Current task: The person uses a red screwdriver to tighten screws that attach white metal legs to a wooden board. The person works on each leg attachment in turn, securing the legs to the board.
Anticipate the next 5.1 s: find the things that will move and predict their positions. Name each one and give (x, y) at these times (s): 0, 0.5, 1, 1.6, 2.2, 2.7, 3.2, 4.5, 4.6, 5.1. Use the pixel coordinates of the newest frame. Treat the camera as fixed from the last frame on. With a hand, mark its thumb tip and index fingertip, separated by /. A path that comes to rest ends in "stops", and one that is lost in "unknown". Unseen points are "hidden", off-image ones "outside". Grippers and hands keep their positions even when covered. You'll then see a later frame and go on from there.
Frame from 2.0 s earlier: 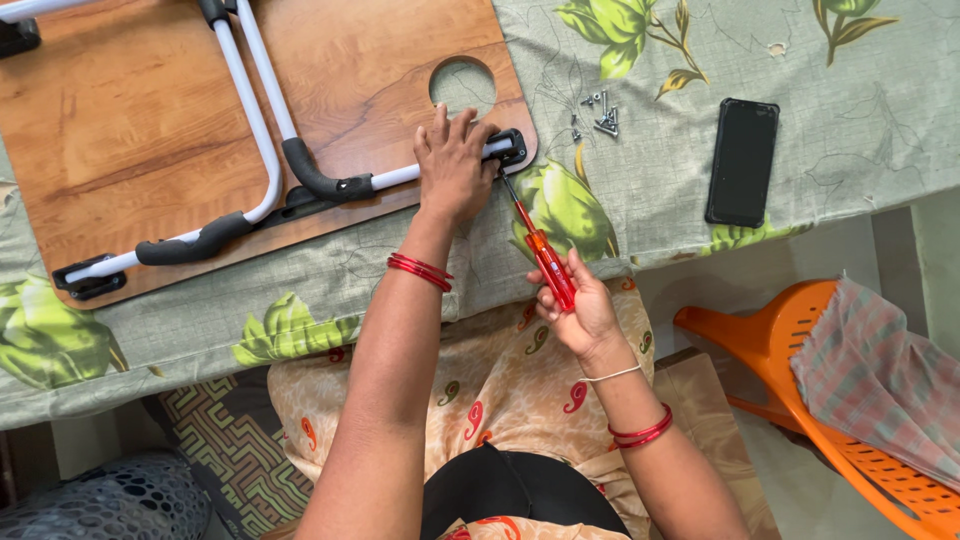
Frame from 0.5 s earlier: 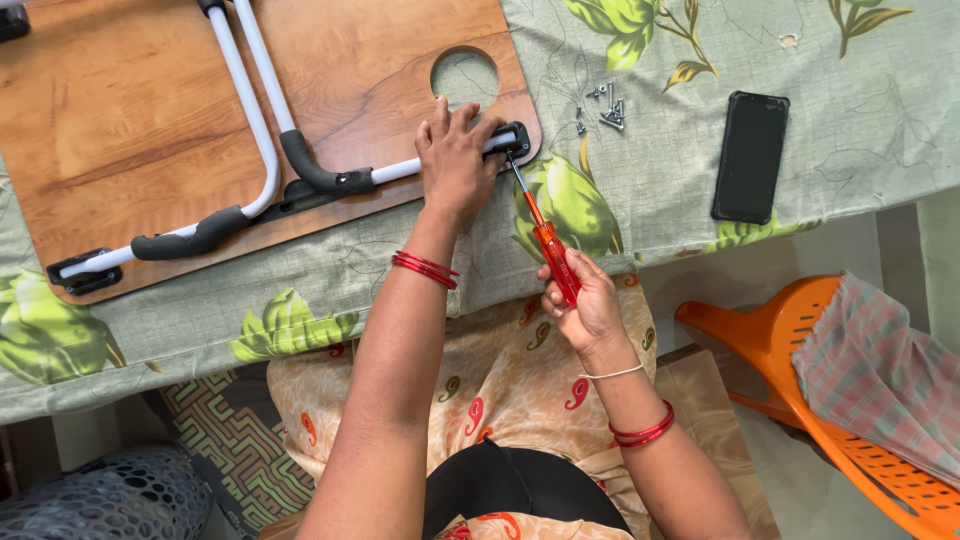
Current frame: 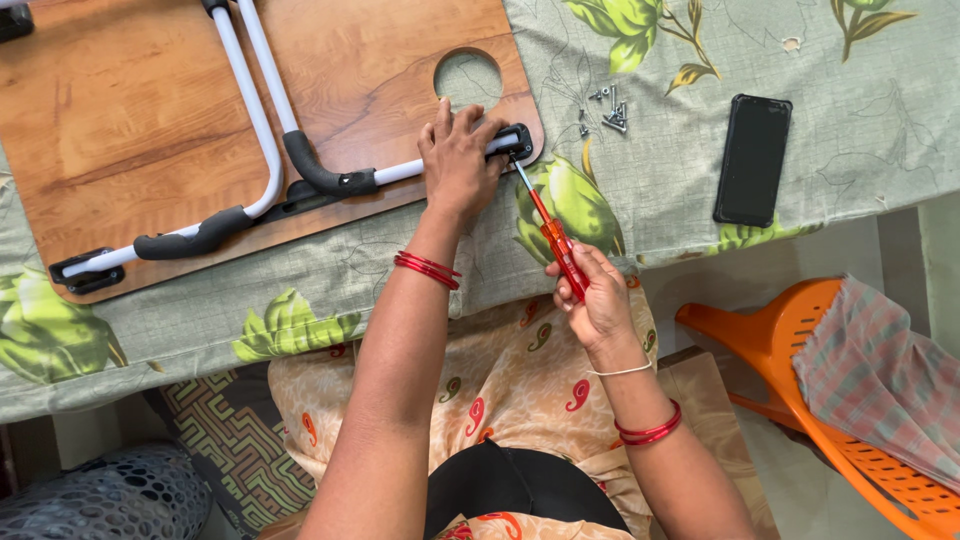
right hand: (581, 248)/(567, 245) (571, 250)/(546, 258) (557, 247)/(545, 245) (566, 247)/(545, 254) (555, 245)/(531, 252) (541, 246)/(540, 245) (567, 249)/(538, 261) (549, 250)/(544, 248) (551, 251)/(548, 248) (580, 252)/(560, 256)

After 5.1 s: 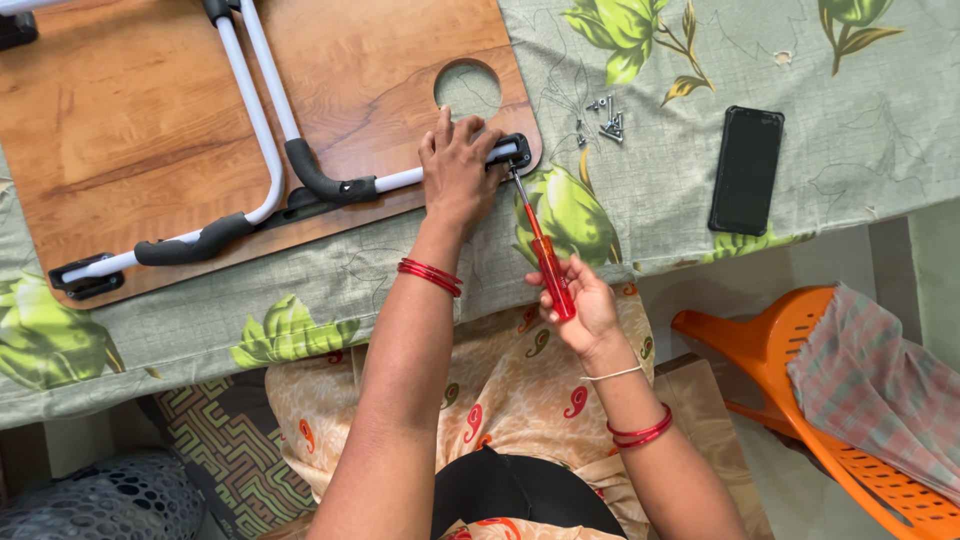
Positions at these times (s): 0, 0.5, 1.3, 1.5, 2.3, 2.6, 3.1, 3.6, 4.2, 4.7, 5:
red screwdriver: (543, 251) (542, 249) (539, 237) (536, 241) (534, 242) (536, 248) (574, 200) (550, 78) (557, 80) (591, 130) (610, 146)
left hand: (504, 170)/(502, 138) (502, 172)/(501, 138) (501, 167)/(498, 131) (502, 166)/(499, 131) (502, 167)/(500, 131) (500, 170)/(501, 125) (505, 174)/(504, 132) (533, 164)/(492, 139) (518, 155)/(505, 166) (512, 160)/(507, 172) (557, 174)/(549, 187)
right hand: (574, 258)/(553, 262) (562, 255)/(551, 250) (539, 250)/(543, 250) (564, 253)/(538, 260) (548, 256)/(535, 260) (551, 253)/(541, 262) (554, 203)/(559, 207) (523, 103)/(552, 106) (555, 111)/(572, 93) (571, 150)/(586, 156) (590, 160)/(597, 162)

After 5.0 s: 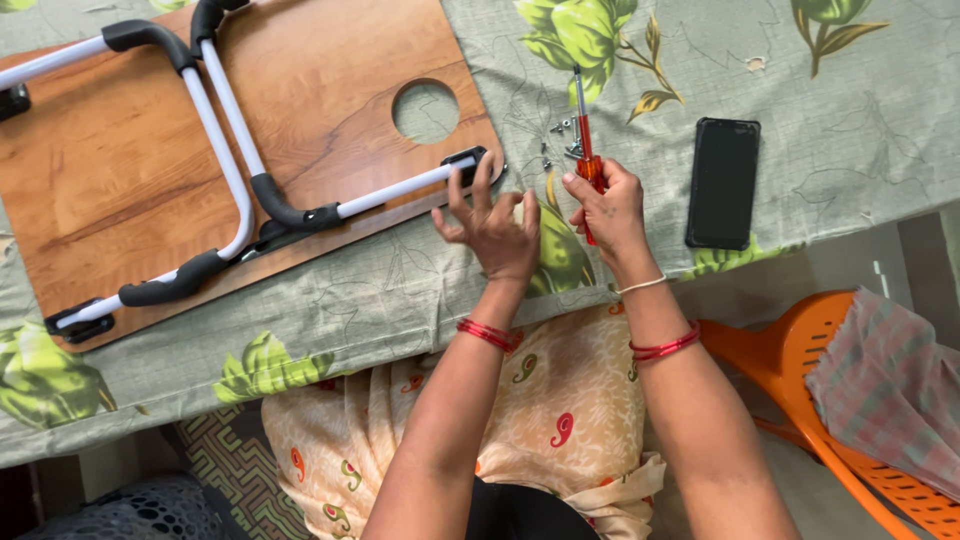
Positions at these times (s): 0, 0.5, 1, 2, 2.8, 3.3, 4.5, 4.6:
red screwdriver: (586, 160) (602, 180) (595, 178) (576, 195) (536, 172) (537, 168) (499, 153) (501, 155)
left hand: (534, 192)/(528, 205) (504, 185)/(511, 159) (519, 176)/(511, 176) (480, 218)/(461, 160) (472, 219)/(456, 169) (474, 220)/(456, 168) (516, 159)/(505, 122) (520, 157)/(510, 133)
right hand: (566, 176)/(575, 177) (582, 191)/(585, 187) (581, 186)/(579, 184) (596, 197)/(625, 179) (544, 145)/(575, 123) (543, 143)/(572, 114) (488, 139)/(479, 112) (487, 132)/(488, 101)

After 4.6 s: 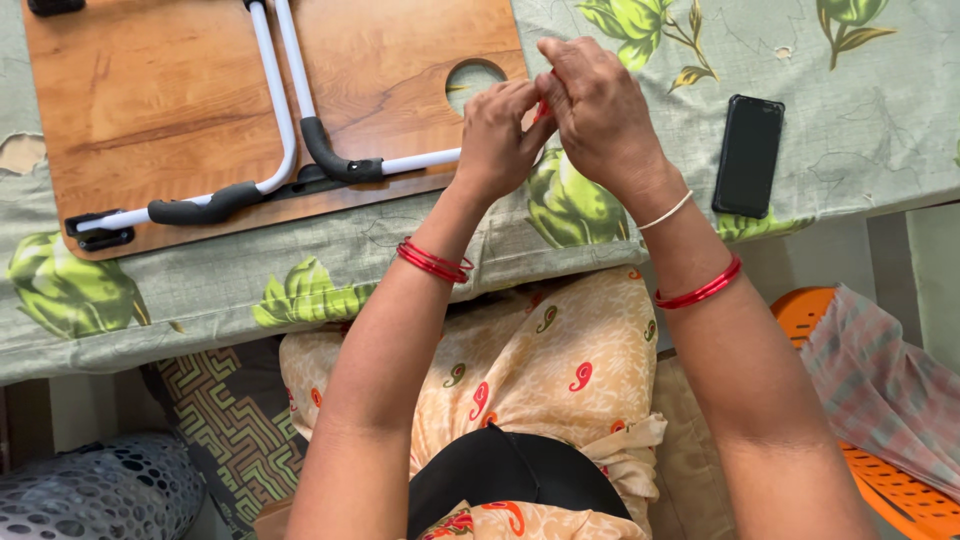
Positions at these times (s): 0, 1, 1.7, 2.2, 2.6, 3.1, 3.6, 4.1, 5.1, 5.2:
red screwdriver: (542, 108) (548, 120) (552, 114) (545, 122) (547, 127) (543, 122) (554, 126) (545, 129) (549, 133) (552, 124)
left hand: (555, 118)/(546, 94) (560, 123)/(561, 91) (555, 132)/(555, 93) (552, 134)/(552, 90) (556, 139)/(539, 117) (559, 130)/(557, 110) (555, 141)/(553, 117) (556, 140)/(556, 105) (549, 143)/(548, 127) (551, 144)/(553, 117)
right hand: (540, 74)/(543, 45) (562, 92)/(557, 64) (567, 110)/(557, 75) (560, 99)/(556, 78) (547, 95)/(559, 77) (533, 103)/(552, 88) (543, 108)/(562, 78) (555, 129)/(549, 97) (560, 126)/(555, 103) (530, 131)/(557, 103)

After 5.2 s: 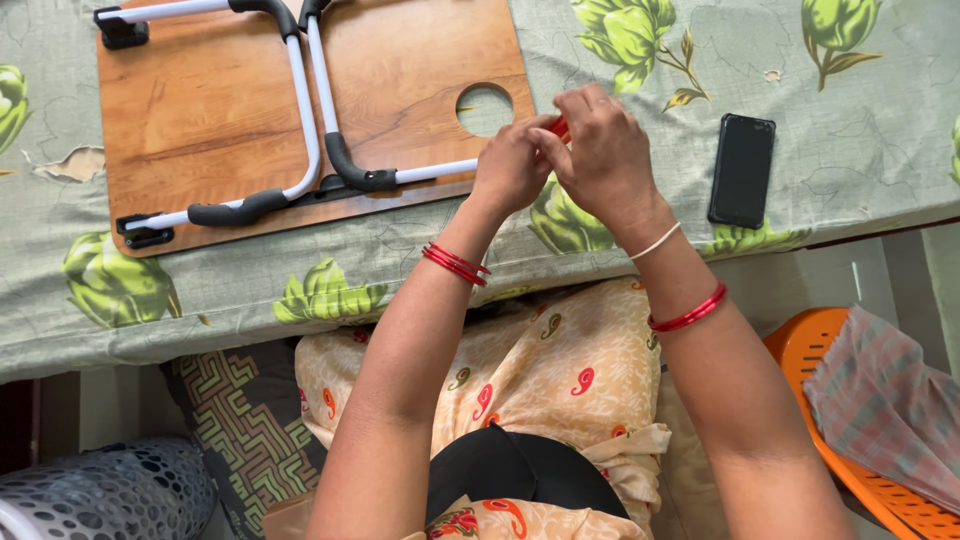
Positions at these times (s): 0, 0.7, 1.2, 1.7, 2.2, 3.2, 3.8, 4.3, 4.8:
red screwdriver: (557, 131) (548, 150) (550, 152) (559, 142) (576, 142) (623, 162) (656, 155) (586, 155) (531, 154)
left hand: (557, 151)/(559, 127) (559, 156)/(554, 149) (559, 160)/(556, 148) (560, 158)/(564, 140) (550, 169)/(551, 136) (532, 156)/(529, 147) (550, 128)/(549, 120) (475, 172)/(478, 152) (475, 172)/(482, 156)
right hand: (535, 134)/(560, 109) (551, 131)/(575, 121) (544, 132)/(578, 130) (546, 138)/(566, 113) (576, 129)/(593, 116) (652, 165)/(654, 169) (688, 169)/(691, 174) (608, 149)/(636, 126) (531, 157)/(552, 121)

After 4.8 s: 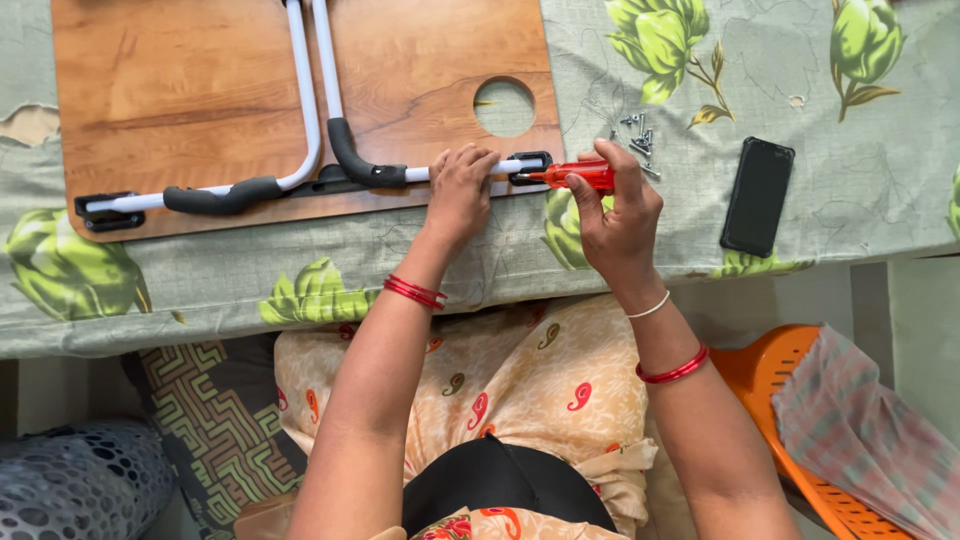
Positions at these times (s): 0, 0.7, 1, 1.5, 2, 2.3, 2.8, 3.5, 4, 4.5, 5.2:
red screwdriver: (570, 174) (562, 168) (555, 154) (549, 143) (541, 153) (545, 158) (538, 161) (538, 166) (541, 149) (539, 152) (534, 160)
wooden board with white folding legs: (315, 83) (313, 85) (319, 88) (327, 100) stops
left hand: (489, 175)/(497, 158) (489, 174)/(499, 158) (502, 173)/(511, 148) (558, 153)/(565, 112) (554, 157)/(545, 134) (549, 165)/(550, 146) (546, 165)/(538, 144) (543, 171)/(542, 156) (538, 166)/(537, 149) (538, 165)/(536, 142) (540, 165)/(533, 150)
right hand: (568, 176)/(597, 143) (563, 165)/(590, 130) (557, 134)/(585, 100) (554, 125)/(571, 117) (541, 129)/(569, 136) (553, 142)/(549, 141) (542, 140)/(559, 142) (545, 147)/(556, 130) (530, 144)/(550, 133) (532, 140)/(542, 110) (531, 145)/(545, 140)

